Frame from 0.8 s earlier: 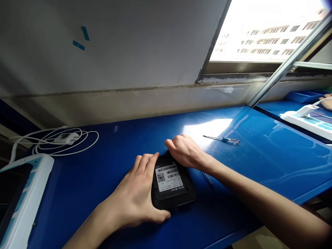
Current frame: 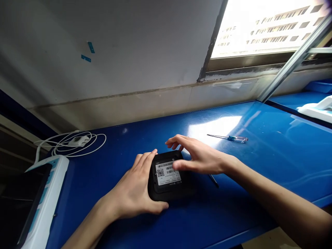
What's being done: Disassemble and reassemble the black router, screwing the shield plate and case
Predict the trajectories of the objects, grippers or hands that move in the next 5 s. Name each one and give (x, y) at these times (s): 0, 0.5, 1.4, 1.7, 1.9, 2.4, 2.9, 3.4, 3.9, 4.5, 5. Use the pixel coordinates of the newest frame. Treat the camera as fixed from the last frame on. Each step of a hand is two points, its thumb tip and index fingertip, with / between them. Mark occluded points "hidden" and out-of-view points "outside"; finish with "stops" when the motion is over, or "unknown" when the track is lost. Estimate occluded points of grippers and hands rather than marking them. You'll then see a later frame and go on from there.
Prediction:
black router cover with label and shield plate: (169, 175) (162, 171) (173, 144) (174, 145) (175, 145) (181, 143) (173, 134) (157, 140) (153, 145) (148, 144) (151, 145)
black router shell with green circuit board: (169, 185) (159, 183) (126, 184) (107, 194) stops
left hand: (163, 203)/(159, 153) (154, 193)/(154, 149) (116, 205)/(120, 153) (103, 211)/(109, 158) (145, 179)/(143, 139) (182, 159)/(188, 128) (181, 153)/(173, 113) (164, 151)/(150, 122) (156, 155)/(143, 121) (153, 156)/(141, 124) (153, 159)/(144, 132)
right hand: (169, 167)/(166, 148) (178, 192)/(157, 146) (180, 160)/(174, 122) (181, 161)/(174, 122) (181, 160)/(174, 121) (181, 159)/(179, 113) (186, 122)/(186, 113) (185, 129)/(181, 124) (182, 135)/(180, 128) unknown

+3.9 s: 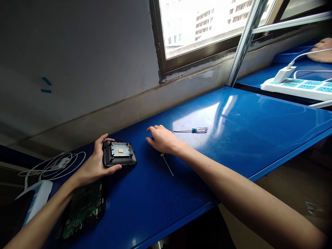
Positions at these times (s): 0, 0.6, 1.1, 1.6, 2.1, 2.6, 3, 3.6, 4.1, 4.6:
black router cover with label and shield plate: (120, 154) (118, 153) (122, 153) (124, 147) (133, 177) (138, 181) stops
black and yellow screwdriver: (162, 156) (162, 156) (162, 156) (162, 156) (162, 156) (158, 154) (149, 148) (100, 160) (102, 159) (94, 165)
left hand: (121, 163)/(108, 134) (119, 164)/(111, 136) (122, 166)/(118, 142) (123, 160)/(119, 140) (130, 200)/(125, 161) (136, 208)/(129, 164) (138, 206)/(131, 165) stops

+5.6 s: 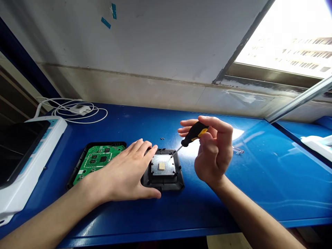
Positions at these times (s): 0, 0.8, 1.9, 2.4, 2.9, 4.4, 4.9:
black and yellow screwdriver: (188, 139) (189, 138) (190, 138) (189, 138) (190, 137) (195, 132) (195, 133)
small black screw: hidden hidden hidden hidden hidden (174, 152) (194, 165)
left hand: (159, 194)/(157, 147) (159, 196)/(158, 153) (160, 196)/(156, 158) (159, 196)/(157, 158) (160, 196)/(157, 157) (160, 196)/(157, 158) (160, 195)/(156, 155)
right hand: (206, 133)/(198, 120) (206, 132)/(200, 119) (207, 130)/(201, 120) (197, 131)/(200, 120) (209, 130)/(205, 117) (200, 125)/(211, 106) (189, 120)/(193, 113)

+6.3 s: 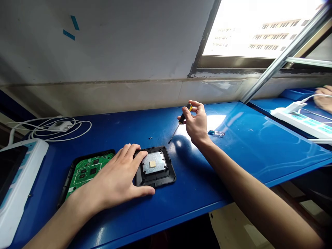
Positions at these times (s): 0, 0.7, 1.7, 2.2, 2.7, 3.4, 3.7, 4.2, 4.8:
black router cover with label and shield plate: (155, 167) (155, 167) (165, 167) (155, 167) stops
black and yellow screwdriver: (182, 120) (183, 118) (188, 113) (185, 119) (170, 136) (166, 139) (165, 141) (163, 147) (164, 149)
left hand: (154, 190)/(147, 156) (154, 191)/(146, 156) (180, 160)/(175, 144) (153, 175)/(149, 156) (150, 172)/(149, 158) (150, 173)/(148, 161) (151, 173)/(148, 160) (151, 173)/(148, 161) (151, 174)/(146, 162)
right hand: (182, 105)/(188, 103) (185, 104)/(188, 101) (193, 100)/(195, 95) (185, 109)/(186, 93) (170, 131)/(171, 112) (170, 133)/(169, 116) (168, 133)/(167, 118) (169, 134)/(166, 128) (173, 140)/(168, 131)

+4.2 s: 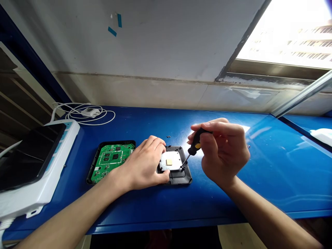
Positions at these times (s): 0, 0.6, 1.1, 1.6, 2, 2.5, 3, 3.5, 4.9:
black and yellow screwdriver: (195, 147) (198, 149) (198, 147) (198, 148) (197, 150) (201, 148) (198, 148) (198, 145) (213, 122)
left hand: (167, 171)/(166, 158) (167, 171)/(165, 159) (167, 171)/(165, 159) (167, 170)/(165, 158) (167, 171)/(165, 159) (167, 171)/(165, 158) (167, 171)/(165, 158) (167, 171)/(166, 157) (173, 169)/(175, 147)
right hand: (202, 135)/(203, 129) (209, 142)/(206, 131) (218, 136)/(209, 129) (205, 141)/(206, 132) (197, 142)/(203, 131) (221, 135)/(209, 129) (205, 141)/(202, 128) (216, 136)/(206, 121) (222, 108)/(224, 98)

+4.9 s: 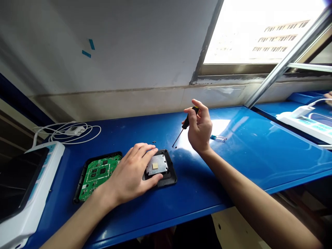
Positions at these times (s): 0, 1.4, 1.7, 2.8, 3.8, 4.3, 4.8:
black and yellow screwdriver: (186, 123) (169, 136) (162, 142) (133, 143) (131, 149) (130, 156) (127, 160)
left hand: (159, 173)/(159, 151) (150, 173)/(149, 161) (152, 175)/(150, 159) (154, 174)/(150, 163) (153, 175)/(149, 164) (155, 176)/(150, 163) (155, 176)/(151, 157)
right hand: (191, 111)/(191, 102) (173, 128)/(177, 118) (165, 136)/(169, 124) (131, 142)/(126, 134) (126, 151)/(125, 143) (134, 147)/(122, 140) (139, 149)/(117, 145)

